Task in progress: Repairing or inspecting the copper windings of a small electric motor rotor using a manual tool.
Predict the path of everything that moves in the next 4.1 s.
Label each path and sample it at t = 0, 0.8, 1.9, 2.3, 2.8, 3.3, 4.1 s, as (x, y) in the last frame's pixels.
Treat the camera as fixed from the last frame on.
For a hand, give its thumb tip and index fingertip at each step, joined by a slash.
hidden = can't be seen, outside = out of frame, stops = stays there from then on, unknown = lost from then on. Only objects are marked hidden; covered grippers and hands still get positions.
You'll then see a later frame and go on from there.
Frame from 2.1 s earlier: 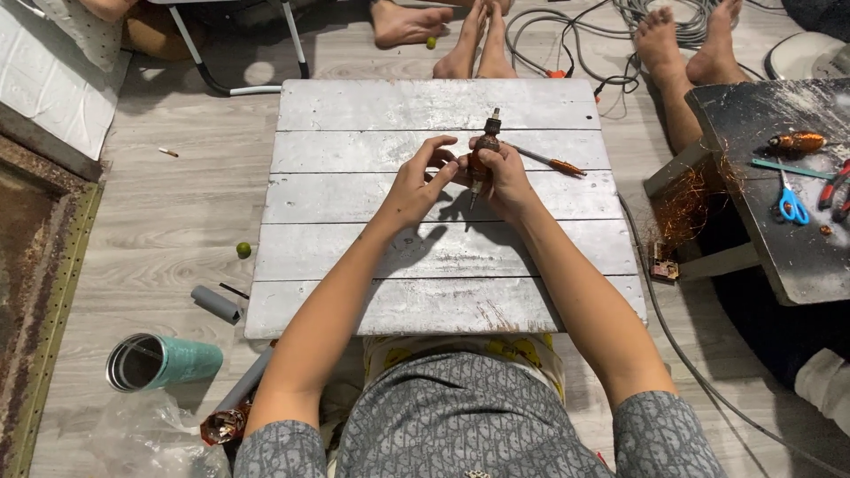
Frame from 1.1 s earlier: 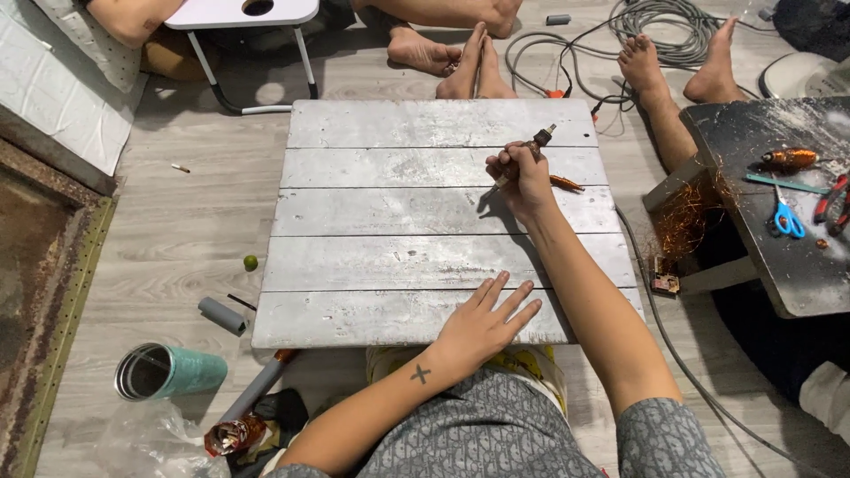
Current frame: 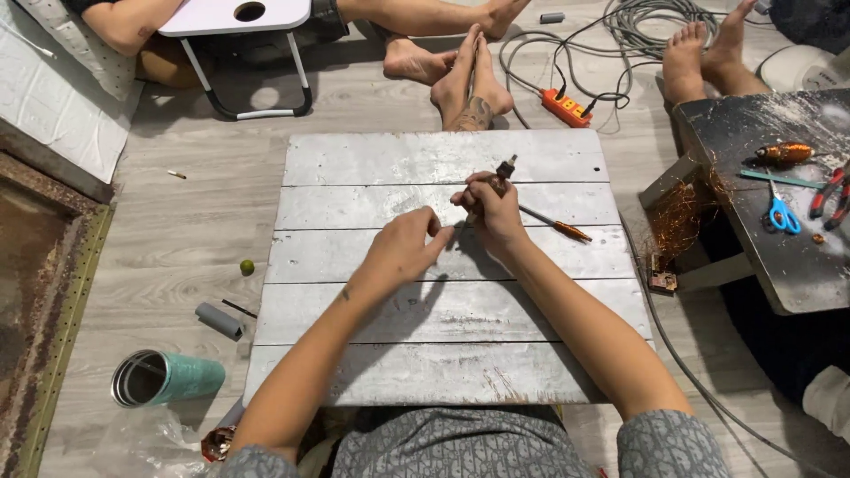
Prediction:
copper-wound motor rotor: (491, 191) (477, 216) stops
left hand: (454, 233)/(434, 236) (452, 242)/(455, 253) (444, 237)/(450, 231) (443, 240)/(451, 235) (442, 243)/(448, 236) (441, 246)/(449, 238) (450, 252)/(460, 256)
right hand: (471, 186)/(470, 181) (453, 214)/(449, 211) (450, 209)/(450, 208) (451, 210)/(451, 209) stops

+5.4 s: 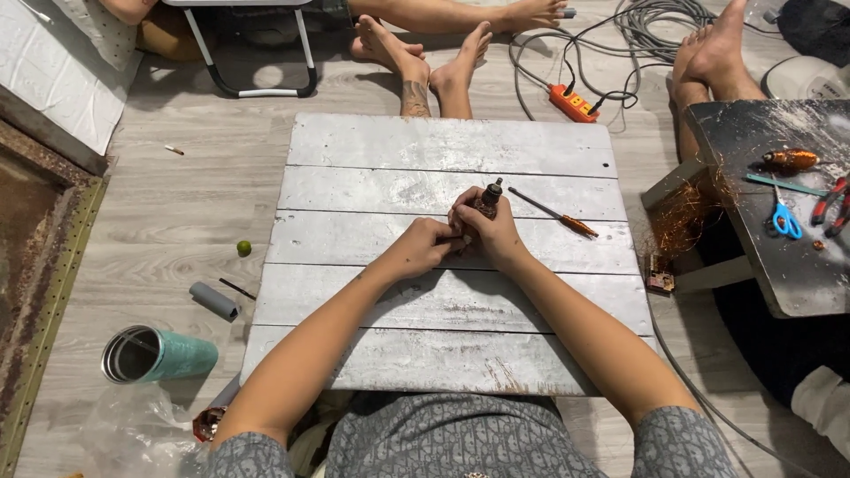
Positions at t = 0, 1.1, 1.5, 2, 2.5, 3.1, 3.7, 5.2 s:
left hand: (452, 246)/(454, 259) (463, 248)/(469, 240) (463, 250)/(464, 251) (463, 250)/(463, 254) (462, 250)/(463, 254) (460, 248)/(463, 255) (472, 233)/(456, 254) (489, 260)/(472, 238)

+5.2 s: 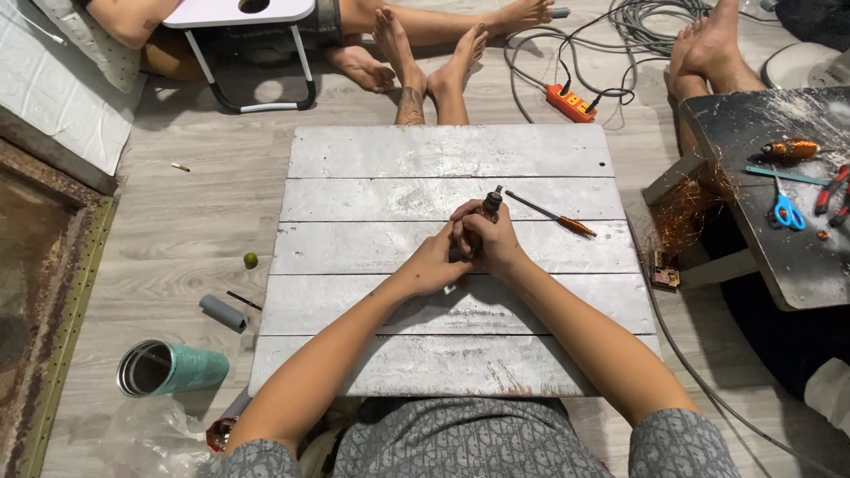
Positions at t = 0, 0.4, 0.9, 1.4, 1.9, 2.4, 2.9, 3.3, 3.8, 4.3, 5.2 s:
copper-wound motor rotor: (482, 222) (481, 222) (482, 221) (483, 221) (483, 220) (485, 218) (482, 215) (481, 216) (480, 214) (480, 207) (476, 204)
left hand: (485, 265)/(468, 243) (484, 265)/(468, 241) (480, 267)/(468, 240) (484, 268)/(470, 239) (481, 269)/(468, 239) (481, 269)/(471, 243) (479, 269)/(468, 243) (480, 270)/(466, 248) (478, 264)/(462, 245) (464, 250)/(465, 221) (478, 250)/(466, 230)
right hand: (465, 220)/(455, 217) (465, 221)/(454, 219) (465, 221)/(455, 218) (466, 218)/(457, 217) (463, 219)/(454, 217) (466, 217)/(456, 216) (464, 215)/(454, 215) (462, 213)/(452, 213) (461, 214)/(452, 214) (468, 212)/(461, 219) (462, 202)/(459, 210)

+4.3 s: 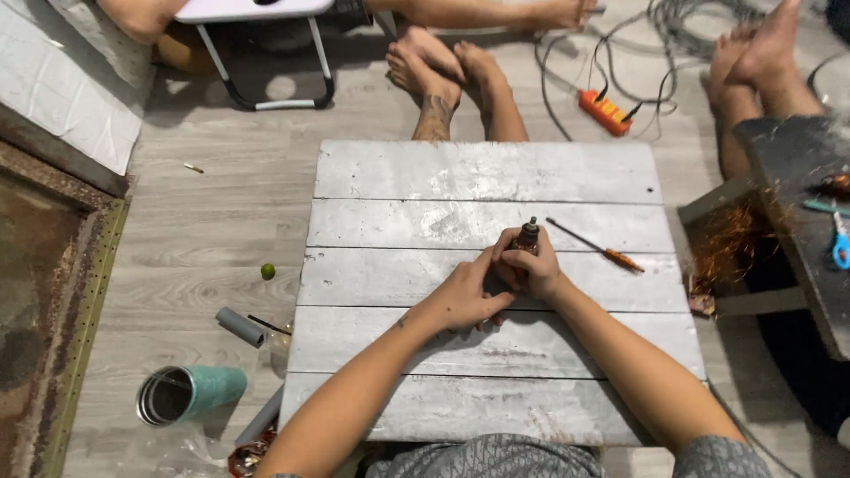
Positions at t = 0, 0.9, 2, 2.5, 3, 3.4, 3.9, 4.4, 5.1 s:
copper-wound motor rotor: (522, 252) (517, 247) (513, 255) (510, 253) (508, 255) (509, 253) (518, 249) (543, 246) (533, 238)
left hand: (509, 301)/(506, 267) (521, 299)/(506, 274) (519, 313)/(505, 277) (509, 309)/(499, 273) (507, 303)/(498, 284) (510, 306)/(498, 286) (515, 304)/(507, 263) (519, 290)/(523, 301) (516, 274)/(512, 295)
right hand: (507, 254)/(499, 260) (500, 243)/(496, 251) (493, 256)/(490, 262) (491, 256)/(490, 264) (490, 257)/(487, 262) (490, 255)/(487, 261) (500, 244)/(493, 248) (524, 243)/(522, 242) (591, 237)/(522, 183)

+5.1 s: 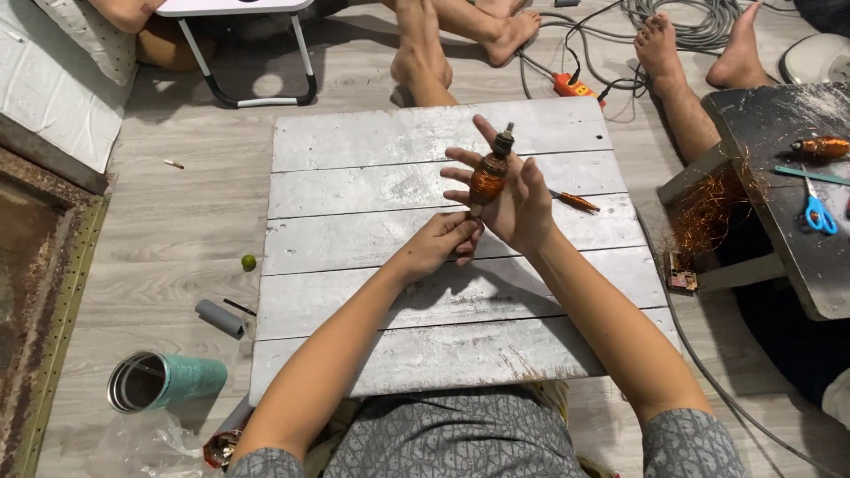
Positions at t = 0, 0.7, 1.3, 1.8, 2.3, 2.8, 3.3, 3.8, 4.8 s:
copper-wound motor rotor: (489, 177) (473, 170) (465, 182) (441, 170) (402, 154) (443, 186) (460, 219) (443, 199) (429, 190)
left hand: (478, 221)/(474, 243) (459, 213)/(462, 234) (452, 198)/(439, 230) (422, 182)/(420, 217) (403, 173)/(385, 205) (448, 205)/(419, 230) (462, 242)/(406, 253) (445, 217)/(394, 238) (424, 191)/(388, 236)
right hand: (540, 160)/(476, 118) (488, 175)/(466, 131) (499, 161)/(481, 121) (625, 102)/(603, 98) (608, 124)/(593, 136) (638, 133)/(734, 34) (525, 159)/(449, 189) (506, 180)/(493, 182) (491, 190)/(487, 192)

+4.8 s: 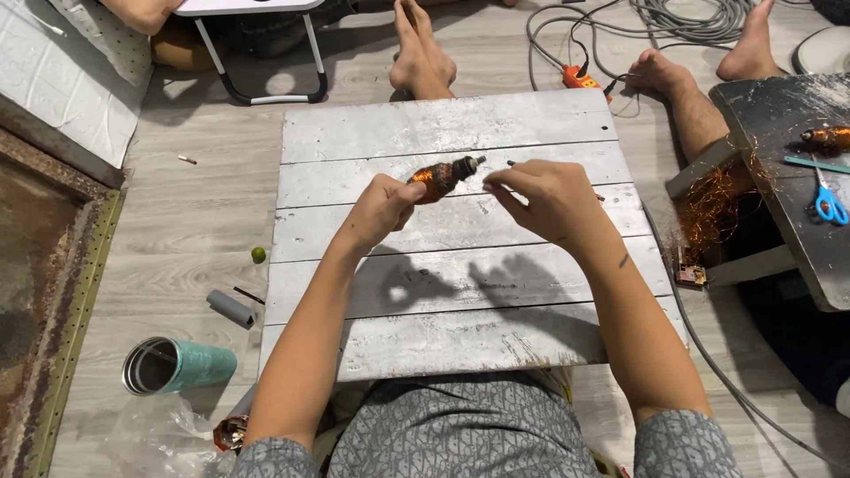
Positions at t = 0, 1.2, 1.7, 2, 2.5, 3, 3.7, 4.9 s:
copper-wound motor rotor: (434, 182) (446, 197) (443, 193) (432, 179) (437, 181) (438, 180) (408, 145) (457, 235)
left hand: (430, 183)/(394, 227) (450, 209)/(396, 227) (452, 205)/(392, 226) (437, 191)/(411, 218) (443, 195)/(406, 230) (449, 194)/(388, 228) (403, 153)/(373, 206) (450, 260)/(415, 265)
right hand: (497, 182)/(493, 183) (509, 174)/(551, 183) (542, 133)/(569, 150) (608, 102)/(624, 128) (566, 189)/(582, 96) (474, 215)/(476, 113) (459, 216)/(434, 207) (489, 283)/(481, 287)

